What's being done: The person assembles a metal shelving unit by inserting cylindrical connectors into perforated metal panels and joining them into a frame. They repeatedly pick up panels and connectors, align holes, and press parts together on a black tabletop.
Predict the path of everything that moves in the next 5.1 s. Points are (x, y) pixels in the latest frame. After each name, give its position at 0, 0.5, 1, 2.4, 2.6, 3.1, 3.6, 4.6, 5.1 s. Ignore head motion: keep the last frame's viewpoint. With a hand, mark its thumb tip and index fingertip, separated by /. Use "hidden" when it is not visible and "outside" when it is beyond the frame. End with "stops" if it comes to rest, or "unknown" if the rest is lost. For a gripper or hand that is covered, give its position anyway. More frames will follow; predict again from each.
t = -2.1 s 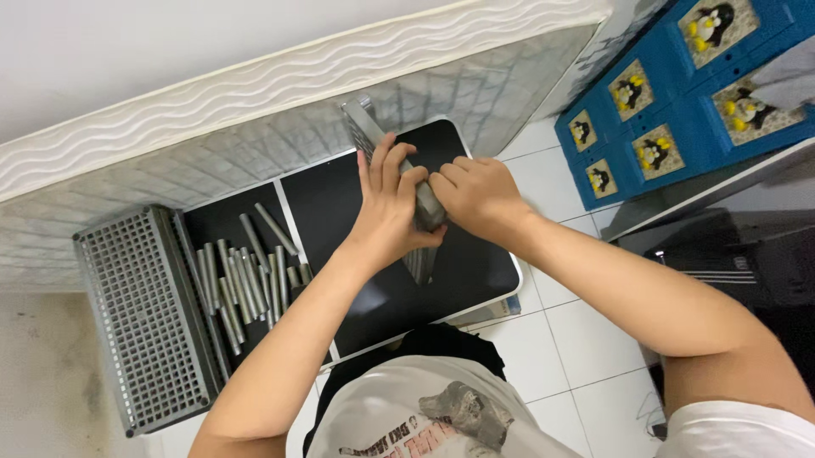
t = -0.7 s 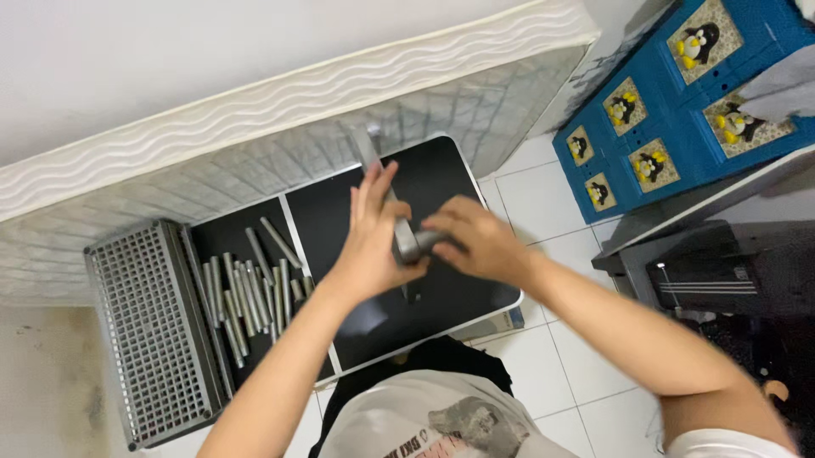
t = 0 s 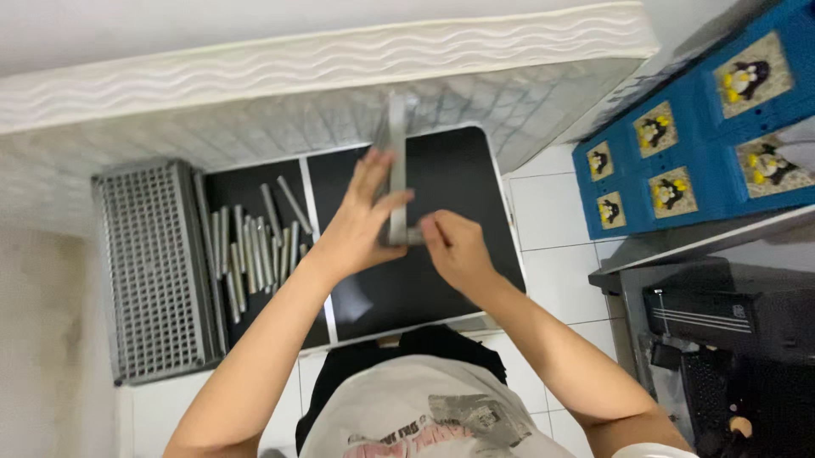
gray perforated shelf panel: (396, 178) (358, 172) (379, 183) (366, 207) (366, 215) (376, 226) (378, 230) (399, 249) (401, 253)
short gray tube foot: (422, 235) (366, 232) (358, 241) (384, 282) (362, 282) (374, 300) (385, 302) (419, 314) (417, 323)
short gray tube foot: hidden hidden (312, 301) (419, 167) (407, 161) (416, 165) (428, 167) (437, 172) (444, 178)
left hand: (399, 250)/(406, 198) (320, 268)/(312, 254) (337, 311)/(320, 292) (383, 257)/(347, 208) (370, 199)/(319, 144) (382, 173)/(378, 134) (403, 175)/(402, 134) (417, 189)/(406, 153) (422, 196)/(413, 157)
right hand: (422, 221)/(419, 222) (364, 246)/(360, 221) (358, 250)/(355, 228) (423, 169)/(413, 163) (412, 165)/(403, 153) (419, 170)/(420, 144) (428, 168)/(424, 154) (428, 193)/(441, 178) (434, 202)/(450, 199)

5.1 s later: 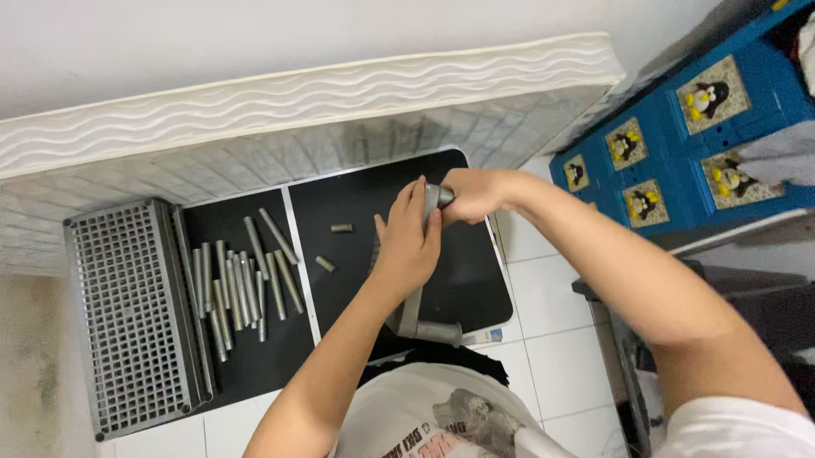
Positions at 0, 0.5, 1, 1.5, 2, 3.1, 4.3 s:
gray perforated shelf panel: (410, 270) (409, 261) (381, 231) (430, 260) (419, 261) (406, 264) (393, 274)
short gray tube foot: (439, 333) (435, 326) (379, 289) (364, 316) (359, 343) hidden (329, 339)
short gray tube foot: (446, 196) (437, 193) (338, 157) (336, 235) (331, 284) (312, 278) (301, 281)
short gray tube foot: (325, 263) (325, 263) (325, 263) (325, 263) (325, 263) (482, 221) (460, 206)
left hand: (434, 213)/(422, 178) (434, 214)/(415, 175) (338, 202)/(317, 156) (345, 265)/(333, 244) (341, 316)/(339, 324) (415, 277)/(404, 251) (433, 286)/(418, 234)
right hand: (441, 219)/(456, 215) (433, 208)/(443, 201) (464, 245)/(444, 210) (444, 301)/(436, 297) (402, 294)/(404, 294) (479, 225)/(483, 219) (454, 212)/(463, 213)

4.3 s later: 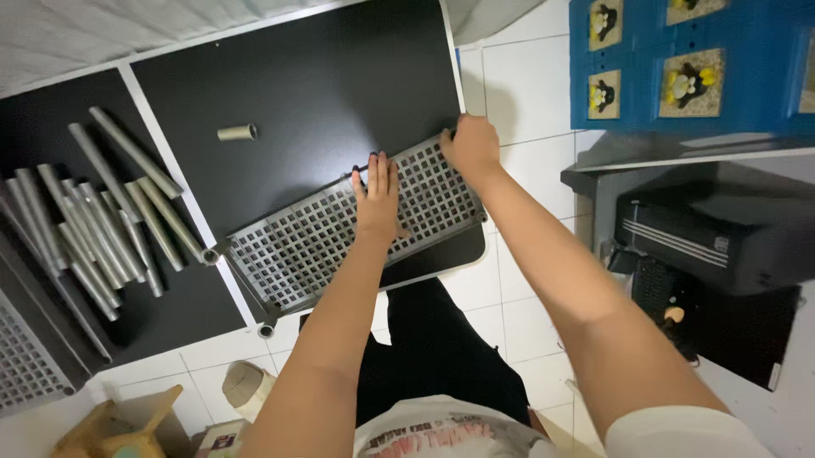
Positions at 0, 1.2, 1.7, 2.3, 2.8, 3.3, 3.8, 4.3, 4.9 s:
gray perforated shelf panel: (353, 226) (351, 234) (356, 231) (358, 229) (354, 223) (354, 223) (343, 219) (334, 213) (330, 221)
short gray tube foot: (267, 326) (267, 335) (268, 330) (271, 328) (265, 327) (259, 327) (253, 327) (251, 324) (247, 329)
short gray tube foot: (214, 254) (213, 261) (215, 256) (217, 257) (213, 262) (213, 262) (195, 253) (187, 254) (186, 258)
short gray tube foot: (458, 131) hidden hidden (461, 141) (455, 133) (455, 133) (436, 124) (421, 114) (421, 122)
short gray tube foot: (237, 132) (237, 132) (237, 132) (237, 132) (237, 132) (301, 140) (490, 216) (475, 204) (464, 201)
left hand: (408, 242)/(391, 164) (409, 242)/(395, 168) (411, 241)/(395, 166) (411, 241)/(393, 165) (323, 239)/(303, 211) (308, 250)/(288, 223) (412, 247)/(425, 227) (397, 243)/(428, 213) (395, 245)/(425, 216)
right hand: (447, 135)/(461, 136) (461, 147)/(458, 138) (461, 150)/(459, 135) (462, 169)/(479, 163) (329, 181)/(328, 170) (312, 144)/(319, 137) (481, 221)/(486, 208) (469, 220)/(458, 210) (459, 207)/(462, 203)

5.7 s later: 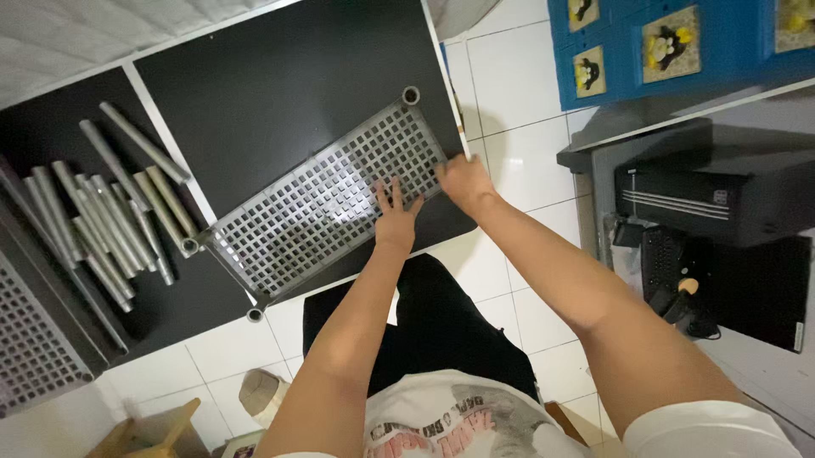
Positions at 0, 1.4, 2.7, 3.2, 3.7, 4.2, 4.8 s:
gray perforated shelf panel: (329, 204) (324, 202) (326, 239) (276, 277) (298, 139) (344, 192) (359, 187)
short gray tube foot: (256, 312) (253, 314) (257, 324) (251, 283) hidden hidden hidden
short gray tube foot: (194, 244) (188, 245) (191, 249) (69, 153) hidden hidden hidden
short gray tube foot: (410, 97) (409, 92) (419, 127) (427, 182) hidden hidden hidden
short gray tube foot: hidden hidden (464, 228) (479, 377) hidden hidden hidden
left hand: (397, 223)/(423, 192) (396, 220)/(424, 191) (271, 322)/(260, 325) (292, 354)/(236, 357) (282, 256)/(262, 257) (289, 258)/(249, 259) (245, 269)/(226, 265)
right hand: (457, 183)/(454, 176) (455, 182)/(456, 180) (343, 284)/(340, 270) (322, 273)/(311, 272) (397, 163)/(394, 139) (431, 192)/(427, 205) (351, 242)/(354, 214)

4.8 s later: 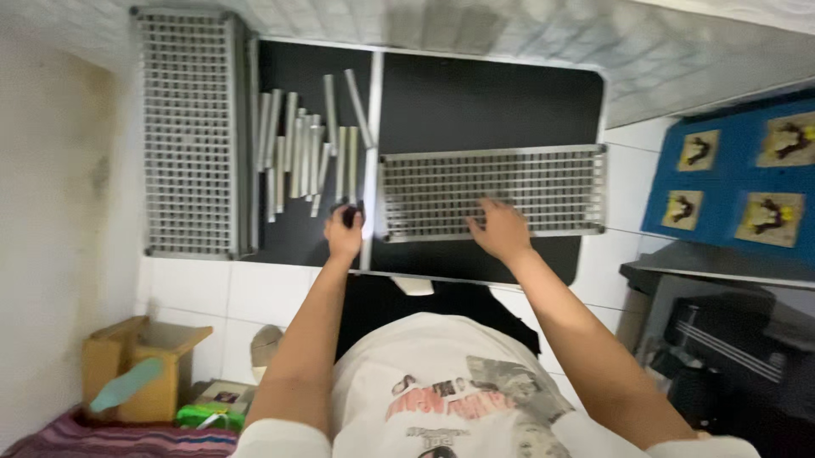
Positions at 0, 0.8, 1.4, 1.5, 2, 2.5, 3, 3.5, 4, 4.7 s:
gray perforated shelf panel: (492, 193) (492, 193) (499, 196) (501, 191) (497, 214) (560, 216) (570, 232) (547, 234) stops
short gray tube foot: hidden hidden hidden hidden (561, 116) (595, 81) (609, 90) (605, 102) (603, 91) (601, 87)
short gray tube foot: hidden hidden hidden (402, 153) (500, 125) (523, 143) (505, 160) (490, 150) stops
short gray tube foot: hidden hidden hidden hidden (406, 266) (443, 274) (441, 296) (426, 288) (437, 290) (442, 290)
long gray connector tube: (341, 164) (364, 168) (442, 220) (457, 228) (586, 217) (620, 229) (630, 231) (648, 232) (652, 222) (632, 212)
left hand: (360, 214)/(347, 205) (364, 209)/(352, 199) (411, 190)/(407, 191) (417, 186)/(414, 184) (502, 226)/(495, 196) (524, 238)/(515, 187) (531, 171)/(533, 113) (517, 169)/(514, 149) stops
right hand: (470, 221)/(480, 204) (402, 219)/(404, 204) (434, 230)/(444, 225) (450, 235)/(464, 225) (577, 233)/(601, 214) (603, 240)/(636, 216) (615, 241)/(642, 217) (608, 236)/(634, 207) (600, 218)/(625, 192) (578, 194)/(603, 210)

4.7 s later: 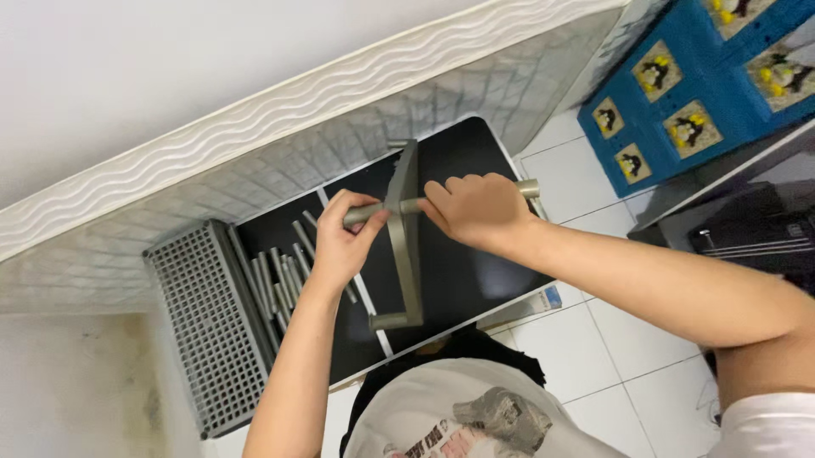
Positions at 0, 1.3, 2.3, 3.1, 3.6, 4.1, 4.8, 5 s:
gray perforated shelf panel: (406, 239) (401, 232) (375, 253) (396, 282) (392, 304) (402, 330) (416, 302) (425, 304)
short gray tube foot: (399, 144) (385, 138) (362, 154) (355, 190) (330, 225) hidden hidden hidden
short gray tube foot: (364, 212) (366, 212) (350, 233) (353, 242) (342, 255) (363, 264) (364, 240) (375, 242)
short gray tube foot: (388, 321) (386, 317) (361, 338) (376, 362) (380, 383) (385, 414) (403, 383) (416, 387)
long gray connector tube: (469, 197) (464, 201) (446, 228) (451, 226) (442, 222) (453, 244) (466, 211) (463, 218)
left hand: (388, 213)/(378, 204) (391, 219)/(373, 209) (310, 196)/(322, 225) (409, 256)/(396, 213) (376, 236)/(382, 238) (395, 252)/(402, 260) (398, 226)/(403, 237) (410, 231)/(409, 243)
right hand: (422, 207)/(448, 206) (415, 211)/(443, 213) (400, 244)/(430, 234) (416, 236)/(446, 234) (391, 230)/(422, 228) (411, 237)/(460, 260) (409, 209)/(447, 233) (417, 211)/(458, 235)

